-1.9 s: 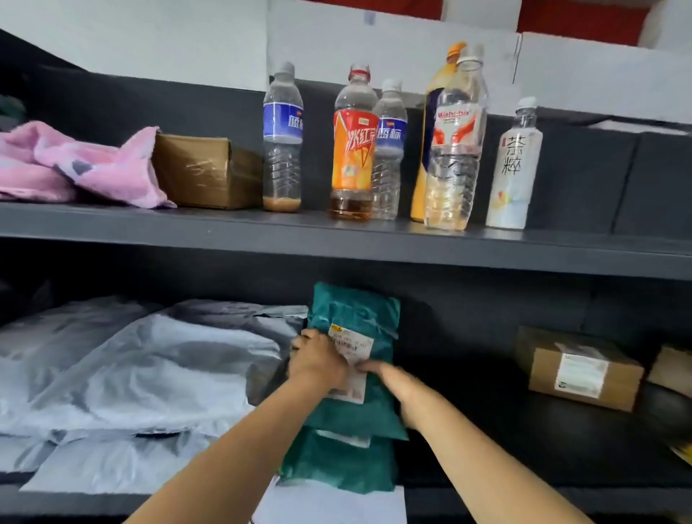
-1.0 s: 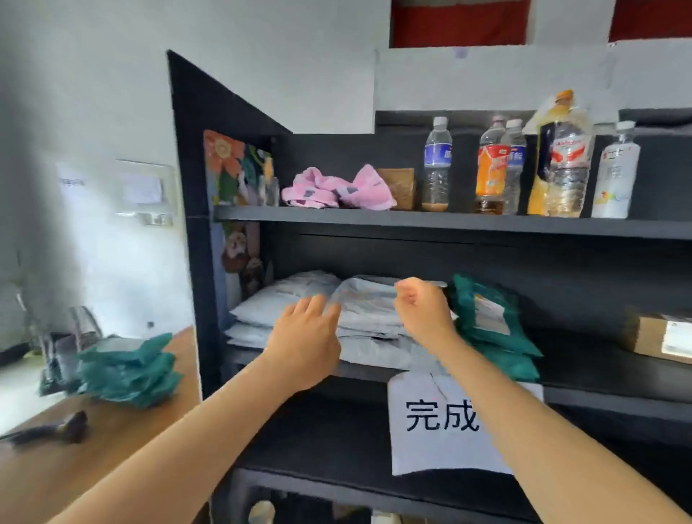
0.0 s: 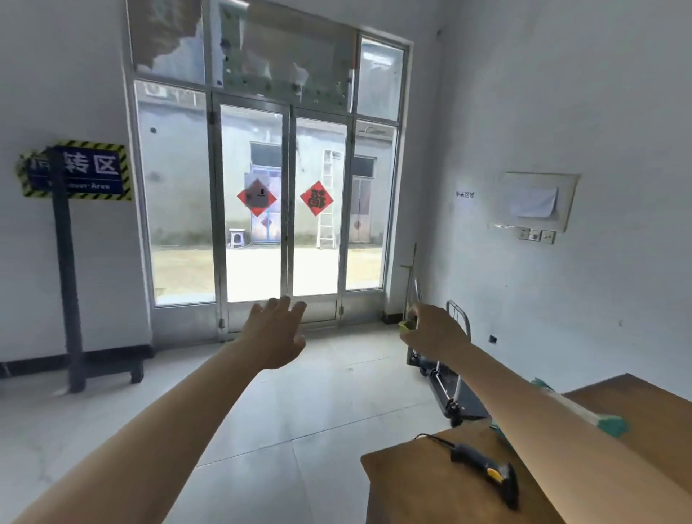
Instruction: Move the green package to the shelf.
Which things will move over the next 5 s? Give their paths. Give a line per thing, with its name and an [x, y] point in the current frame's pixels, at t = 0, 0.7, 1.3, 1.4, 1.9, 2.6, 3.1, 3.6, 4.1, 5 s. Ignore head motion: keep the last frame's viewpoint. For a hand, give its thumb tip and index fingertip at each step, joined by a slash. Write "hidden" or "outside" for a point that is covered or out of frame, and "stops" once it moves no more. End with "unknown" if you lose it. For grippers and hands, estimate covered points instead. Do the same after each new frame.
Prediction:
stack of green mailer packages: [573, 416] [573, 416] [573, 416] [573, 416] [573, 416] [545, 426] [548, 426] [570, 357] [408, 264] [236, 361]
left hand: [304, 330]/[303, 300] [284, 271]/[286, 256] [396, 256]/[402, 247] [419, 262]/[426, 253] [506, 315]/[526, 312] [556, 401]/[549, 416] [547, 389]/[554, 437] [561, 328]/[567, 354] [411, 256]/[391, 270] [268, 305]/[207, 365]
right hand: [406, 334]/[410, 323] [347, 284]/[352, 281] [431, 270]/[441, 265] [451, 278]/[463, 274] [506, 340]/[519, 348] [554, 395]/[556, 439] [559, 419]/[565, 430] [570, 346]/[573, 347] [385, 245]/[398, 253] [194, 301]/[230, 323]

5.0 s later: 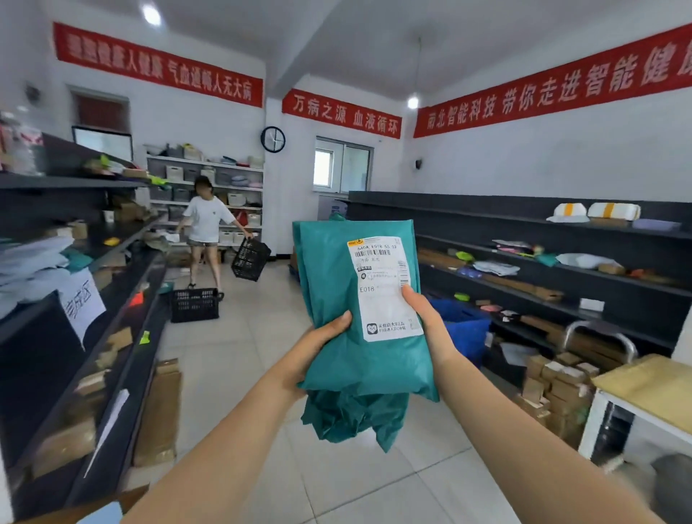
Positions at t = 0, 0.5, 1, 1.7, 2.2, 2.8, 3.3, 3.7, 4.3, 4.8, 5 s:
green mailer package with white label: [73, 259] [73, 259] [73, 259] [73, 259] [73, 259] [73, 259] [36, 236] [16, 243] stops
stack of green mailer packages: [362, 322] [304, 270] [233, 243] [134, 231] [72, 234] [55, 235] [89, 227] [110, 226] [91, 233] [75, 236] [73, 239]
left hand: [361, 322]/[373, 312] [310, 261]/[300, 263] [233, 239]/[225, 242] [131, 218]/[130, 223] [58, 218]/[68, 225] [38, 217]/[40, 231] [74, 220]/[75, 222] [98, 237]/[98, 239] [80, 235]/[64, 237] [60, 243]/[44, 243] [51, 234]/[34, 241]
right hand: [399, 290]/[371, 301] [321, 245]/[307, 251] [256, 226]/[232, 228] [139, 212]/[129, 215] [69, 211]/[59, 219] [50, 208]/[45, 227] [86, 212]/[71, 205] [96, 222]/[86, 219] [95, 231]/[95, 237] [67, 239]/[68, 233] [67, 235]/[49, 240]

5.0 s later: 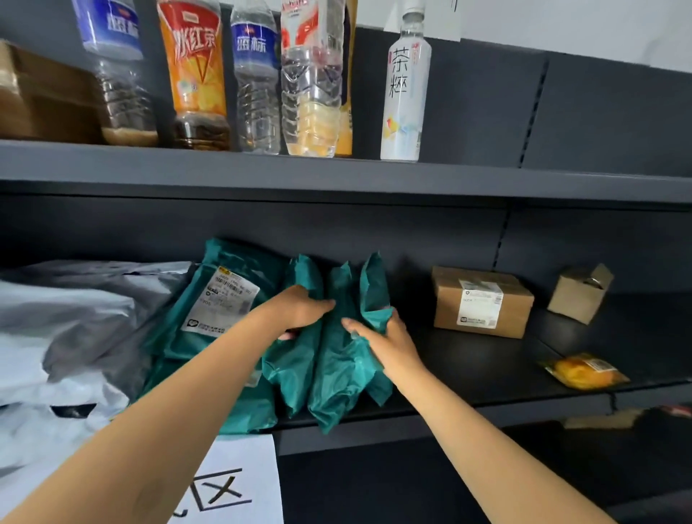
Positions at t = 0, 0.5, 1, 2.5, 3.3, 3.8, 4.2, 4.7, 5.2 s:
left hand: [332, 302]/[311, 305] [322, 306]/[316, 310] [299, 287]/[297, 273] unknown
right hand: [334, 321]/[359, 312] [332, 324]/[349, 301] [351, 268]/[362, 268] unknown

